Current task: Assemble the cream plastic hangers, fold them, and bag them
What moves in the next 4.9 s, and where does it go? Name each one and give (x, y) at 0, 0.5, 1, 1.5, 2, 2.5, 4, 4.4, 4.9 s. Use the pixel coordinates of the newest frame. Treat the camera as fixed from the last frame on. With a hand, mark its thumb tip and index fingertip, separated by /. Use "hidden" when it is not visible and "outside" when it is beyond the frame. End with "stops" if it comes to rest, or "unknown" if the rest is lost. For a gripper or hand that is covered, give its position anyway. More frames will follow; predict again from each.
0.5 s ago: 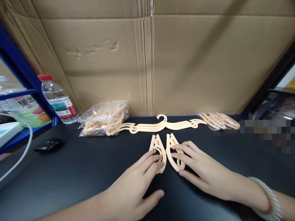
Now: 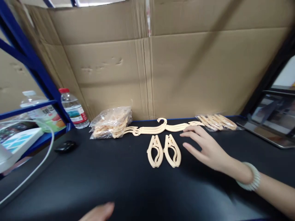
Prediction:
cream folding plastic hanger: (164, 129) (162, 127) (163, 127) (168, 116) (163, 123) (162, 129) (172, 159) (165, 159) (164, 160)
right hand: (184, 144)/(179, 137) (191, 129)/(186, 127) (186, 131)/(187, 132) (195, 119)/(196, 120) (189, 131)/(185, 130) (195, 131)/(191, 129) (186, 138)/(188, 138) (182, 176)/(164, 154) (183, 191)/(163, 160)

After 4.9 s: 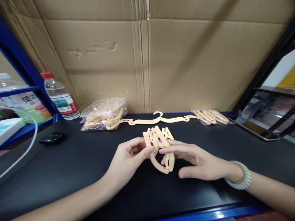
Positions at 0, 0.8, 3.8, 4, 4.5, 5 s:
cream folding plastic hanger: (161, 152) (163, 158) (181, 140) stops
cream folding plastic hanger: (160, 120) (160, 120) (160, 120) (159, 121) (159, 120) (176, 108)
left hand: (156, 147)/(157, 144) (160, 153)/(158, 148) unknown
right hand: (181, 180)/(161, 152) (182, 194)/(160, 162) (187, 123)/(185, 124) (184, 122)/(179, 121) (179, 121)/(178, 123) (195, 116)/(197, 117)

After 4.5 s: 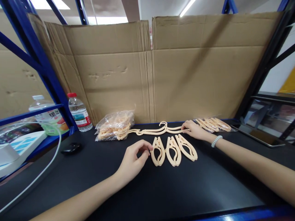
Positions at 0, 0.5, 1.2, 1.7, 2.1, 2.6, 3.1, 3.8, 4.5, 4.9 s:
cream folding plastic hanger: (165, 129) (180, 118) (169, 127) (168, 129) (170, 130) (167, 128) (173, 145) (172, 158) stops
left hand: (149, 151)/(153, 152) (150, 149)/(148, 140) (153, 147)/(146, 133) (148, 142)/(149, 136) (148, 142)/(148, 137) (148, 141)/(147, 136) (154, 144)/(150, 146) (162, 152)/(160, 156) (165, 155)/(161, 158) (167, 155)/(163, 156)
right hand: (184, 130)/(183, 131) (198, 124)/(200, 126) (194, 134)/(190, 132) (194, 135)/(191, 135) (203, 131)/(194, 130) (193, 135)/(190, 128) (196, 128)/(196, 126) (192, 171)/(172, 153) (199, 188)/(175, 160) (195, 188)/(172, 157)

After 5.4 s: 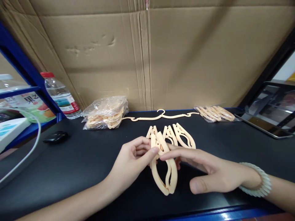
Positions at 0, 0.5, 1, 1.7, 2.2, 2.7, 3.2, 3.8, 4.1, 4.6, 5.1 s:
cream folding plastic hanger: (152, 133) (152, 133) (152, 133) (158, 132) stops
cream folding plastic hanger: (170, 136) (170, 136) (170, 136) (172, 130) stops
cream folding plastic hanger: (184, 136) (184, 136) (185, 136) (185, 126) stops
cream folding plastic hanger: (164, 163) (136, 139) (137, 141) (142, 130) (143, 127) stops
cream folding plastic hanger: (162, 116) (162, 116) (162, 116) (162, 116) (162, 115) (164, 109) (182, 98) (161, 118) stops
left hand: (161, 148)/(157, 150) (138, 128)/(135, 128) (145, 148)/(143, 133) (160, 156)/(162, 135) (155, 155)/(163, 144) (150, 155)/(160, 151) (145, 138)/(143, 128) (145, 138)/(143, 125) (142, 135)/(143, 130) stops
right hand: (190, 193)/(164, 158) (191, 138)/(180, 132) (182, 144)/(174, 138) (176, 154)/(166, 133) (182, 116)/(178, 113) (186, 107)/(185, 109) (205, 111)/(203, 109) (195, 124)/(189, 124) (195, 124)/(189, 122) (204, 123)/(192, 119) (194, 123)/(191, 111)

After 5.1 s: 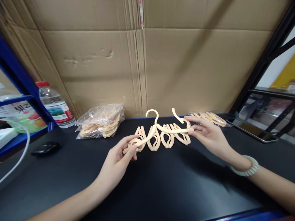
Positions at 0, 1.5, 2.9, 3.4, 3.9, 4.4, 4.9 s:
cream folding plastic hanger: (154, 140) (154, 140) (154, 140) (154, 140) (154, 138) (150, 130) (149, 127)
cream folding plastic hanger: (167, 137) (167, 137) (167, 137) (167, 137) (167, 137) (163, 129) (161, 125)
cream folding plastic hanger: (182, 136) (182, 136) (182, 136) (182, 136) (180, 134) (174, 127) (171, 122)
cream folding plastic hanger: (140, 135) (140, 135) (140, 135) (140, 135) (140, 138) (137, 130) (137, 127)
cream folding plastic hanger: (155, 126) (159, 162) (160, 162) (193, 129) (190, 128) (187, 126) (181, 120)
left hand: (138, 143)/(139, 137) (151, 154)/(150, 147) (151, 154)/(151, 143) (146, 157)/(147, 140) (149, 166)/(152, 143) (153, 156)/(153, 136) (133, 150)/(144, 143)
right hand: (189, 131)/(185, 118) (183, 186)/(163, 164) (183, 182)/(162, 160) (193, 127)/(195, 132) (183, 145)/(178, 134) (168, 145)/(163, 129) (172, 124)/(174, 117)

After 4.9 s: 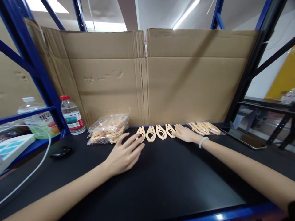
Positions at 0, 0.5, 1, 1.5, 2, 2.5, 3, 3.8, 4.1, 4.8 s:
cream folding plastic hanger: (179, 128) (179, 129) (179, 129) (179, 129) (179, 129) (179, 129) (181, 130) (184, 137) (188, 141) (189, 188)
empty clear plastic bag: (109, 122) (114, 121) (166, 167) (164, 167) (162, 168) (163, 168) (163, 159) (162, 158) (164, 161) (161, 160)
left hand: (138, 154)/(147, 147) (125, 127)/(127, 127) (149, 179)/(160, 188) (152, 153)/(156, 149) (161, 189)/(159, 153) (158, 192)/(165, 154) (157, 182)/(166, 186) (161, 183)/(168, 183) (159, 185)/(176, 187) (157, 184)/(176, 188)
right hand: (171, 132)/(174, 125) (170, 134)/(168, 129) (172, 140)/(166, 136) (173, 134)/(170, 134) (163, 177)/(158, 151) (163, 176)/(158, 148) (192, 133)/(178, 126) (193, 136)/(183, 135) (196, 145)/(191, 143) (218, 210)/(205, 201)

